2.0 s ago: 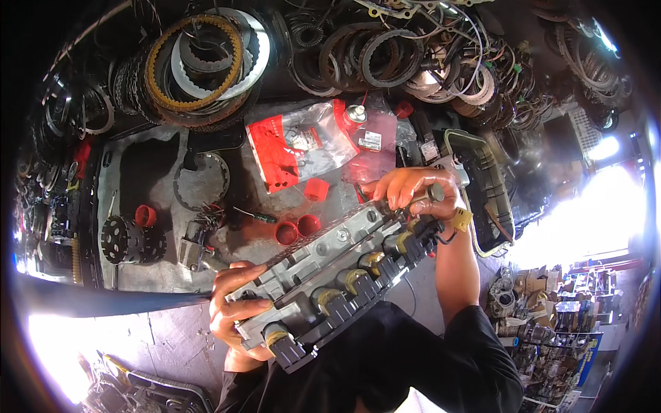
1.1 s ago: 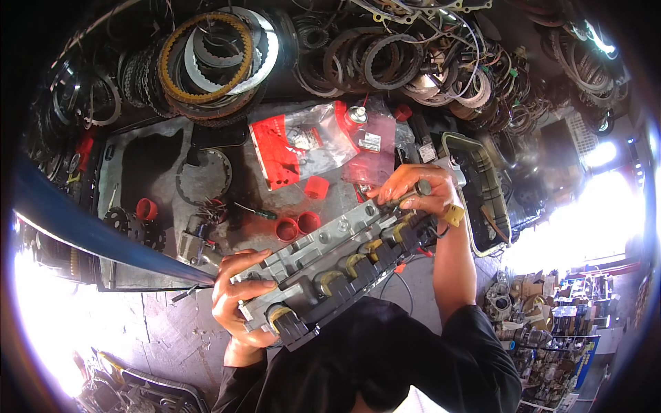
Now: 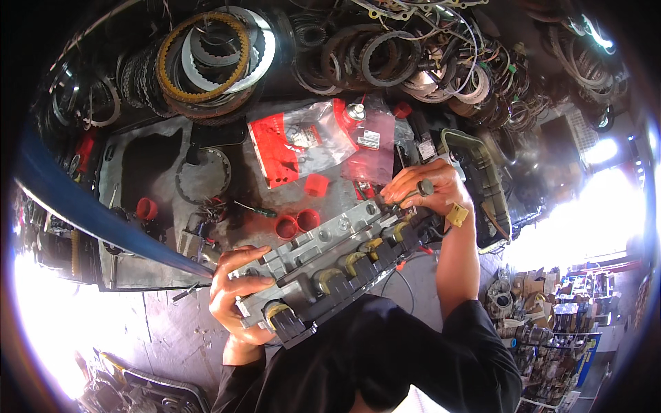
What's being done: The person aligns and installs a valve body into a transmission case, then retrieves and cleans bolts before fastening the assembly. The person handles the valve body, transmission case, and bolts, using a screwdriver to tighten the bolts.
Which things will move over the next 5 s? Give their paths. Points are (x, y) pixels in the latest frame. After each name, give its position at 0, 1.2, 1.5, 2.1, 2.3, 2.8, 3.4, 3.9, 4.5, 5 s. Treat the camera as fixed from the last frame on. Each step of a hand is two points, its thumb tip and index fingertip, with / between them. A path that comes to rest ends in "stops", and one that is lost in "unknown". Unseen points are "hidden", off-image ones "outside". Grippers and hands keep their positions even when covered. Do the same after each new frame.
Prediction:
valve body with solenoids and yellow connector: (333, 261) (336, 264) (333, 269) (324, 271) (328, 272) (351, 271) (461, 319) (468, 369) (458, 395) (437, 393)
left hand: (292, 305)/(264, 279) (300, 304)/(277, 277) (298, 309)/(282, 283) (303, 319)/(296, 287) (302, 310)/(291, 288) (309, 306)/(281, 278) (423, 308)/(438, 259) (466, 357)/(479, 337) (459, 381)/(466, 374) (441, 378)/(443, 379)
right hand: (401, 209)/(397, 200) (412, 213)/(416, 200) (406, 216)/(414, 204) (381, 224)/(399, 221) (379, 227)/(392, 221) (412, 221)/(397, 227) (483, 356)/(483, 310) (457, 389)/(471, 378) (450, 410)/outside (432, 403)/(429, 412)

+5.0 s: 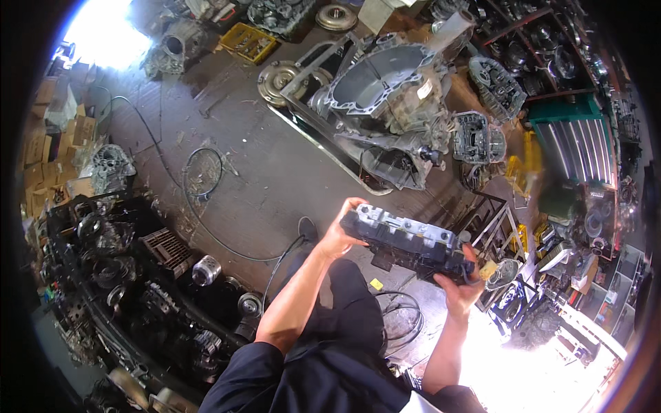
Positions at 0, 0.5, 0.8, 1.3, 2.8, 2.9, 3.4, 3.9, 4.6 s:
valve body with solenoids and yellow connector: (408, 243) (396, 216) (387, 205) (394, 214) (378, 180) (378, 177) (376, 168) (377, 169) (373, 165)
left hand: (369, 247)/(367, 202) (379, 209)/(389, 185) (363, 201)/(369, 168) (373, 210)/(385, 179) (351, 163)/(351, 154) (356, 167)/(354, 155) (356, 169)/(351, 147) (348, 167)/(345, 148) (347, 161)/(342, 143)
right hand: (435, 278)/(460, 248) (404, 251)/(435, 226) (391, 241)/(426, 223) (399, 236)/(435, 221) (385, 193)/(419, 178) (383, 189)/(418, 174) (380, 186)/(412, 172) (379, 186)/(406, 177) (377, 183)/(406, 174)

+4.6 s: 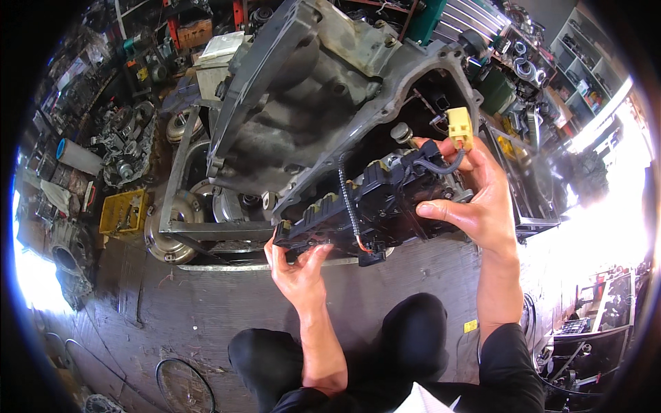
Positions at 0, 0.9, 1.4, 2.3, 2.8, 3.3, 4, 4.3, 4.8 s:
valve body with solenoids and yellow connector: (372, 203) (378, 203) (338, 196) (347, 198) (345, 186) (348, 190) (343, 205) (340, 204) (361, 205)
left hand: (325, 245)/(294, 225) (310, 252)/(276, 230) (277, 250)/(253, 228) (288, 262)/(272, 241) (286, 259)/(271, 238) (296, 258)/(280, 236) (290, 264)/(282, 249) (289, 266)/(274, 249) (301, 263)/(273, 239)
right hand: (416, 213)/(439, 149) (431, 233)/(463, 192) (392, 244)/(436, 193) (416, 242)/(441, 191) (419, 233)/(439, 186) (414, 237)/(436, 188) (417, 246)/(435, 192) (401, 248)/(436, 188) (416, 249)/(438, 189)

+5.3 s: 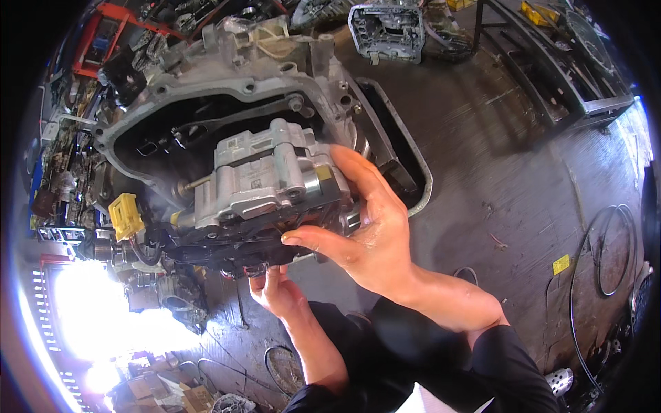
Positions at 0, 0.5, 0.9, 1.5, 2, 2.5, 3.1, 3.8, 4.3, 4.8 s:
valve body with solenoids and yellow connector: (263, 201) (285, 196) (296, 190) (293, 191) (293, 181) (291, 179) (290, 174) (258, 202) (262, 200) (294, 183)
left hand: (276, 263)/(261, 253) (281, 259)/(256, 255) (284, 263)/(263, 251) (297, 243)/(267, 237) (294, 235)/(266, 229) (292, 236)/(267, 229) (289, 241)/(266, 237) (296, 236)/(266, 230) (295, 234)/(266, 229) (298, 230)/(269, 226)
right hand: (291, 239)/(335, 155) (308, 229)/(342, 156) (324, 212)/(347, 176) (340, 184)/(364, 157) (348, 166)/(365, 142) (324, 179)/(353, 153) (326, 187)/(336, 144) (213, 246)/(238, 131) (221, 236)/(234, 135) (359, 171)/(375, 104)

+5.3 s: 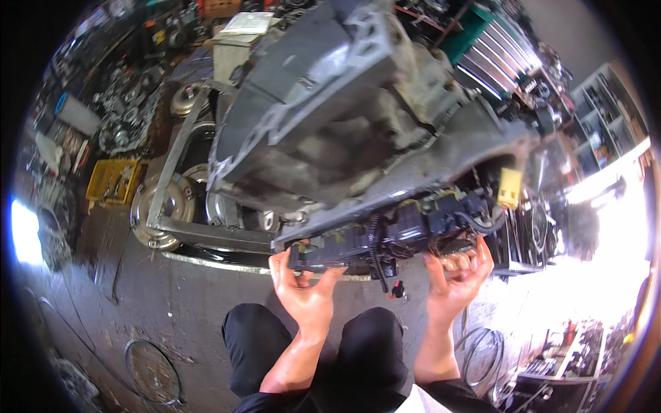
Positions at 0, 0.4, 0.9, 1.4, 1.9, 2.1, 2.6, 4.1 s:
valve body with solenoids and yellow connector: (387, 232) (385, 233) (397, 240) (399, 241) (407, 241) stops
left hand: (340, 265)/(308, 243) (340, 266)/(305, 244) (345, 269)/(309, 247) (347, 269)/(310, 248) stops
right hand: (426, 258)/(477, 238) (422, 258)/(478, 239) (435, 256)/(486, 242) (444, 256)/(486, 241) (446, 257)/(493, 240) (468, 246)/(502, 235) (463, 251)/(494, 234) (465, 250)/(499, 233)

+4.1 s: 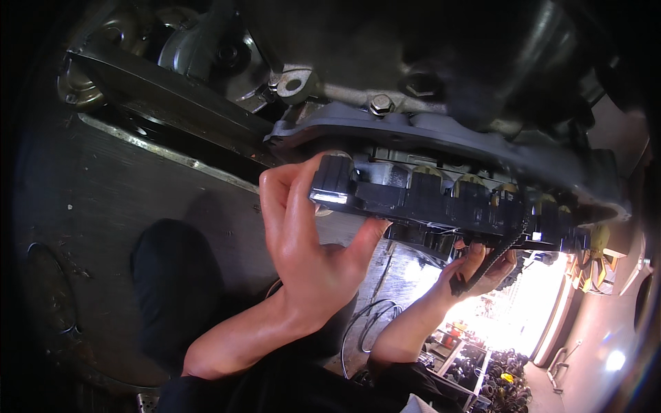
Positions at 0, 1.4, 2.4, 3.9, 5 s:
valve body with solenoids and yellow connector: (449, 206) (429, 168) (450, 182) (470, 180) (461, 211)
left hand: (375, 216)/(331, 158) (310, 182)/(300, 153) (364, 196)/(308, 154) (402, 274)/(390, 208) (375, 253)/(325, 183)
right hand: (479, 242)/(506, 240) (429, 216)/(485, 219) (466, 219)/(500, 228) (504, 231)/(510, 229) (482, 245)/(508, 248)

